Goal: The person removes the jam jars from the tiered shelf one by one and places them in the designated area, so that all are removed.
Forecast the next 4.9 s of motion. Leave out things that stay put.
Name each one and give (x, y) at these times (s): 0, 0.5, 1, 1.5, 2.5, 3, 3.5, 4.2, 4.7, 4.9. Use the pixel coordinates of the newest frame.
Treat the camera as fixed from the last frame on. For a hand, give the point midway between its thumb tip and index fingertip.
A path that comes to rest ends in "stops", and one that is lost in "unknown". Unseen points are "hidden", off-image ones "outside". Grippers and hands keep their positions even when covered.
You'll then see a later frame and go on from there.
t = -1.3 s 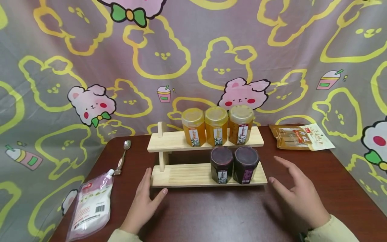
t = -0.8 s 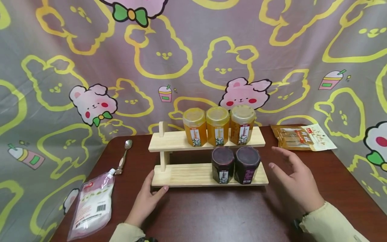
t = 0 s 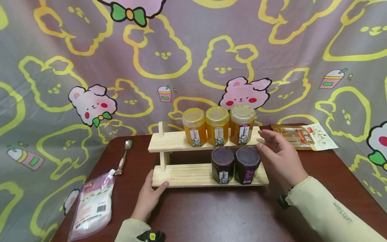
amber jam jar: (242, 125) (242, 125) (242, 124) (242, 124) (247, 126) (255, 127) (268, 128) (284, 129) (290, 133) (292, 135)
right hand: (258, 137) (249, 130) (241, 128) (239, 126) (243, 127) (252, 127) (264, 129) (280, 129) (285, 134) (287, 136)

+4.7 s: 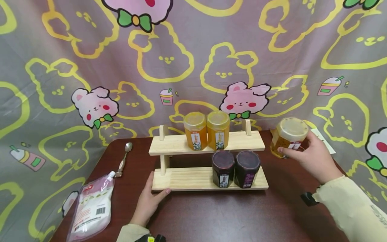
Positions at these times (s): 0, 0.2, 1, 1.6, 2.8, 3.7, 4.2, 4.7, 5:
amber jam jar: (289, 137) (291, 140) (296, 146) (298, 151) (300, 156) stops
right hand: (284, 138) (287, 141) (294, 148) (297, 153) (299, 157) (302, 157) (308, 156) (311, 159) (306, 155)

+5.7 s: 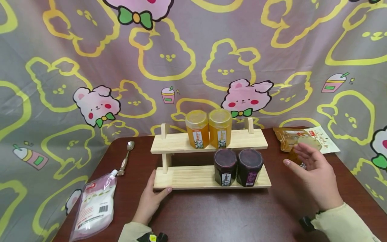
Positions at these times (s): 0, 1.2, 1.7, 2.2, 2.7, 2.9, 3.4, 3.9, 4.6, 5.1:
yellow jam jar: (220, 128) (220, 128) (220, 128) (220, 128) (220, 128) (220, 128) (220, 128) (223, 129) (234, 125) (244, 122)
right hand: (292, 150) (257, 136) (241, 133) (230, 130) (220, 128) (219, 129) (219, 130) (221, 130) (233, 124) (243, 121)

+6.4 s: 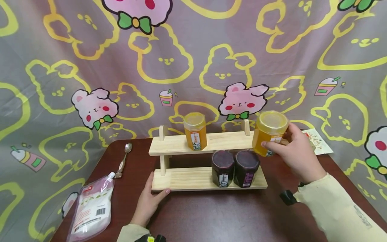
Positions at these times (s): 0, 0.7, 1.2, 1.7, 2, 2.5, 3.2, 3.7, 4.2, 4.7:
yellow jam jar: (269, 133) (280, 143) (288, 151) (291, 160) (294, 165) (298, 171) (302, 176) (309, 174) (311, 172) (312, 171)
right hand: (268, 132) (279, 142) (286, 151) (291, 161) (294, 166) (298, 173) (303, 176) (307, 176) (311, 173) (312, 172)

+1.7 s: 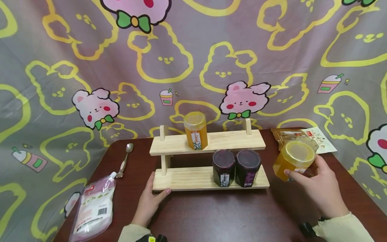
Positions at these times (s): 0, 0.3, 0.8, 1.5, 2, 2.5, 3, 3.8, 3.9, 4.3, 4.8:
yellow jam jar: (293, 160) (297, 165) (303, 170) (305, 176) (311, 174) (314, 172) (315, 171) (314, 171) (314, 171) (314, 175) (314, 175)
right hand: (293, 161) (296, 165) (300, 173) (306, 176) (310, 175) (314, 173) (315, 172) (314, 171) (315, 171) (326, 172) (333, 167)

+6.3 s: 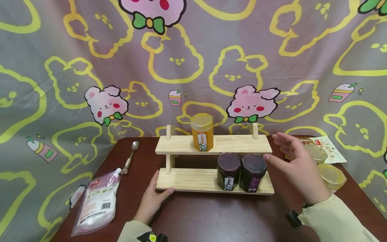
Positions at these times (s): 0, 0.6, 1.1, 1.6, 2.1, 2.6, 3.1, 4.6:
orange jam jar: (203, 132) (203, 132) (203, 132) (203, 132) (203, 132) (203, 131) (203, 132) (225, 127)
right hand: (271, 144) (250, 137) (235, 133) (221, 129) (209, 125) (201, 120) (199, 121) (218, 116)

